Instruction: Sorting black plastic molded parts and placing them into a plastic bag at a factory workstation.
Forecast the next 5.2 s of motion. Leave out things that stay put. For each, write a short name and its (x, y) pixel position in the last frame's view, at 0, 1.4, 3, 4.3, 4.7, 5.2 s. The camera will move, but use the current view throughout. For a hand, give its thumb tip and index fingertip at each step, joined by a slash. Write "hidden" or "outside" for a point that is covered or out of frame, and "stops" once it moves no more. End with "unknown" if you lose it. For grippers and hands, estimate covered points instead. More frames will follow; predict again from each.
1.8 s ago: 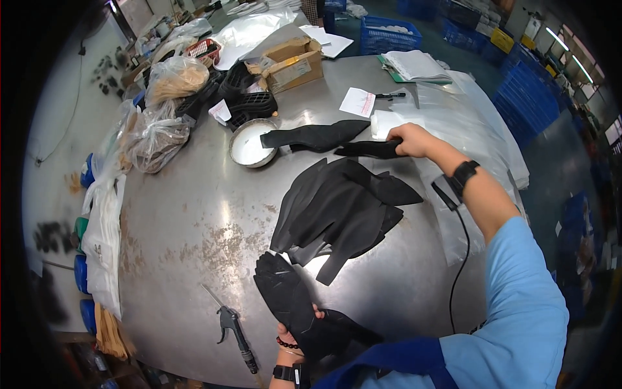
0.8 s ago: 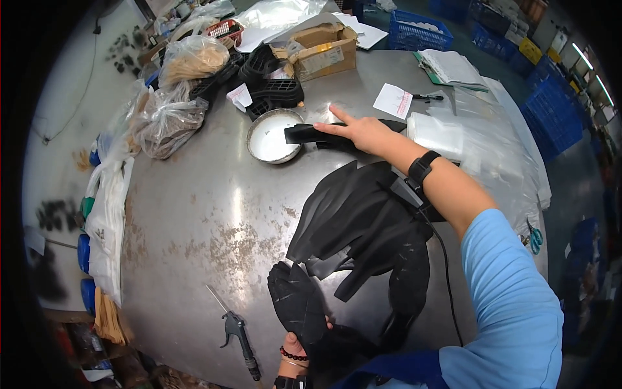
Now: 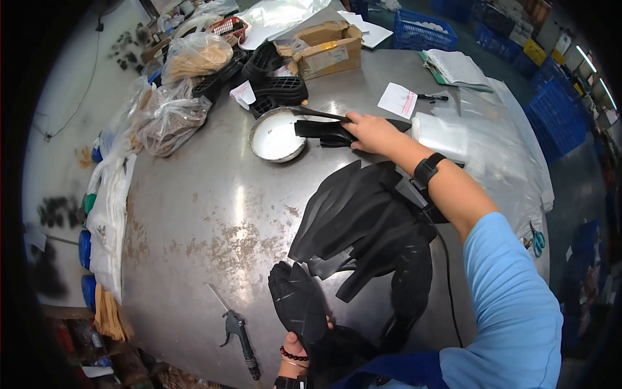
bundle of black plastic soles: (302, 311) (412, 313) (515, 307) stops
bundle of black plastic soles: hidden hidden (356, 306) (327, 342) (356, 327) (342, 324)
small stack of black soles: (345, 130) (357, 135) stops
left hand: (292, 337)/(317, 309) (402, 369)/(417, 309) (354, 316)/(333, 305) (335, 345)/(352, 325) (364, 324)/(377, 314) (342, 318)/(364, 319)
right hand: (354, 145)/(345, 125) (447, 322)/(416, 288) (386, 301)/(409, 266) (410, 284)/(422, 255) (404, 284)/(415, 259) (409, 287)/(417, 261)

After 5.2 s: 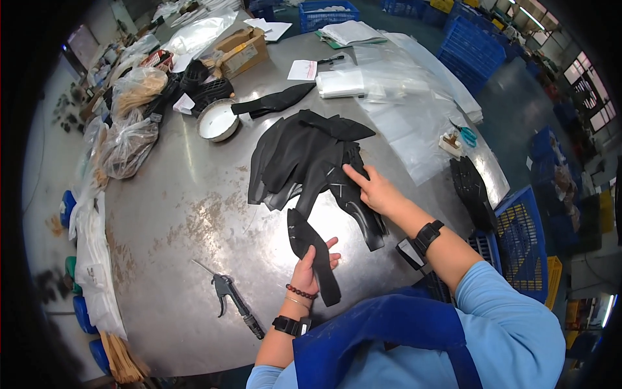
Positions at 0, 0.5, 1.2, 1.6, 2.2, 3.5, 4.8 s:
bundle of black plastic soles: (313, 253) (312, 255) (322, 246) (295, 249) (264, 223) (250, 231) (311, 247)
pile of black plastic soles: (295, 156) (295, 156) (295, 156) (298, 155) (293, 154) (290, 166) (313, 161)
left hand: (310, 245)/(331, 243) (308, 246)/(331, 246) (318, 240)/(340, 236) (292, 250)/(311, 233) (249, 228)/(280, 208) (235, 232)/(260, 216) (300, 244)/(324, 239)
right hand: (356, 200)/(351, 175) (365, 209)/(355, 193) (365, 213)/(347, 188) (316, 197)/(294, 185) (326, 153)/(322, 123) (308, 149)/(279, 143) (390, 219)/(403, 188)

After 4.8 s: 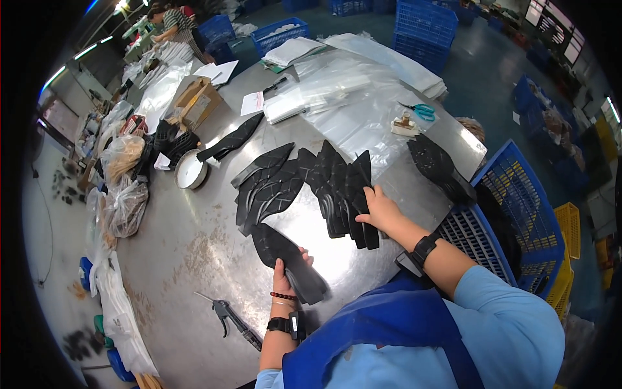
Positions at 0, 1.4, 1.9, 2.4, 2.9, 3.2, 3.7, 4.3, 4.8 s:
bundle of black plastic soles: (288, 261) (296, 255) (287, 258) (287, 262) (289, 264) (294, 259) (321, 218) (460, 143) (460, 155)
left hand: (276, 260)/(300, 251) (276, 264)/(302, 240) (263, 271)/(296, 244) (263, 274)/(293, 248) (267, 273)/(297, 249) (270, 264)/(300, 242) (314, 243)/(319, 215) (381, 228)/(366, 196) (339, 214)/(312, 202)
right hand: (359, 217)/(365, 184) (318, 209)/(317, 179) (349, 179)/(339, 159) (342, 184)/(338, 159) (336, 197)/(330, 172) (333, 197)/(321, 173) (336, 220)/(332, 181) (469, 133)/(448, 137) (461, 148)/(461, 139)

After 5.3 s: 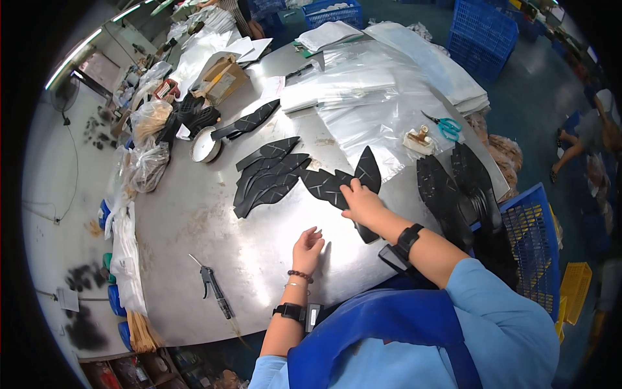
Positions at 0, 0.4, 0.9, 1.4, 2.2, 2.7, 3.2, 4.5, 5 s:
bundle of black plastic soles: (330, 187) (330, 187) (335, 185) (333, 182) (255, 236) (290, 217) (231, 233) (227, 243) (227, 243)
pile of black plastic soles: (267, 175) (267, 175) (267, 175) (267, 175) (267, 175) (267, 175) (277, 181) (281, 181) (284, 191)
single black pointed sole: hidden hidden hidden hidden (344, 198) (376, 178) hidden hidden hidden
left hand: (321, 240)/(315, 228) (273, 254)/(272, 248) (272, 252)/(273, 249) (273, 248)/(273, 242) (254, 236)/(276, 229) (298, 225)/(311, 217) (238, 234)/(247, 227) (224, 240)/(239, 232) (225, 241)/(241, 235)
right hand: (345, 214)/(345, 188) (349, 207)/(343, 181) (341, 200)/(335, 183) (345, 193)/(330, 176) (344, 217)/(355, 192) (373, 198)/(376, 172) (272, 166)/(269, 148) (301, 196)/(291, 198) (257, 196)/(252, 181)

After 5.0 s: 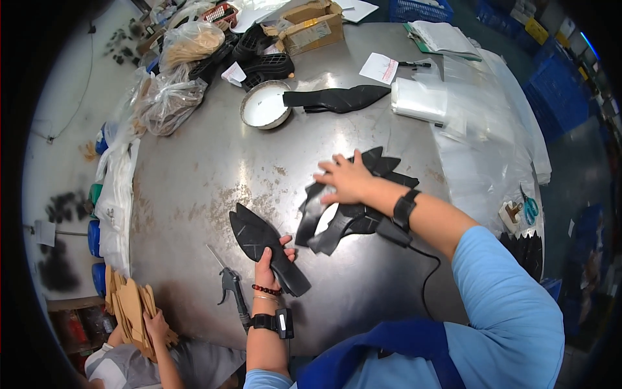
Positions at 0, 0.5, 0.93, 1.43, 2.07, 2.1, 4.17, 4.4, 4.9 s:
bundle of black plastic soles: (266, 246) (267, 247) (266, 248) (269, 242) (313, 260) (314, 260) (401, 276) (450, 285) (532, 268)
small stack of black soles: (336, 98) (338, 98) (358, 145) (400, 167) (394, 171) (395, 171) hidden hidden hidden
pile of black plastic soles: (352, 199) (375, 246) stops
left hand: (266, 245)/(285, 238) (268, 248)/(287, 241) (265, 248)/(285, 243) (268, 238)/(286, 234) (322, 264)/(329, 256) (322, 264)/(330, 256) (386, 301)/(406, 254) (431, 315)/(438, 260) (344, 260)/(328, 236)
right hand: (326, 202)/(321, 177) (322, 124)/(326, 94) (367, 162)/(348, 148) (440, 256)/(419, 259) (395, 176)/(407, 145) (396, 176)/(406, 145) (415, 285)/(430, 234) (474, 293)/(469, 258) (544, 259)/(548, 252)

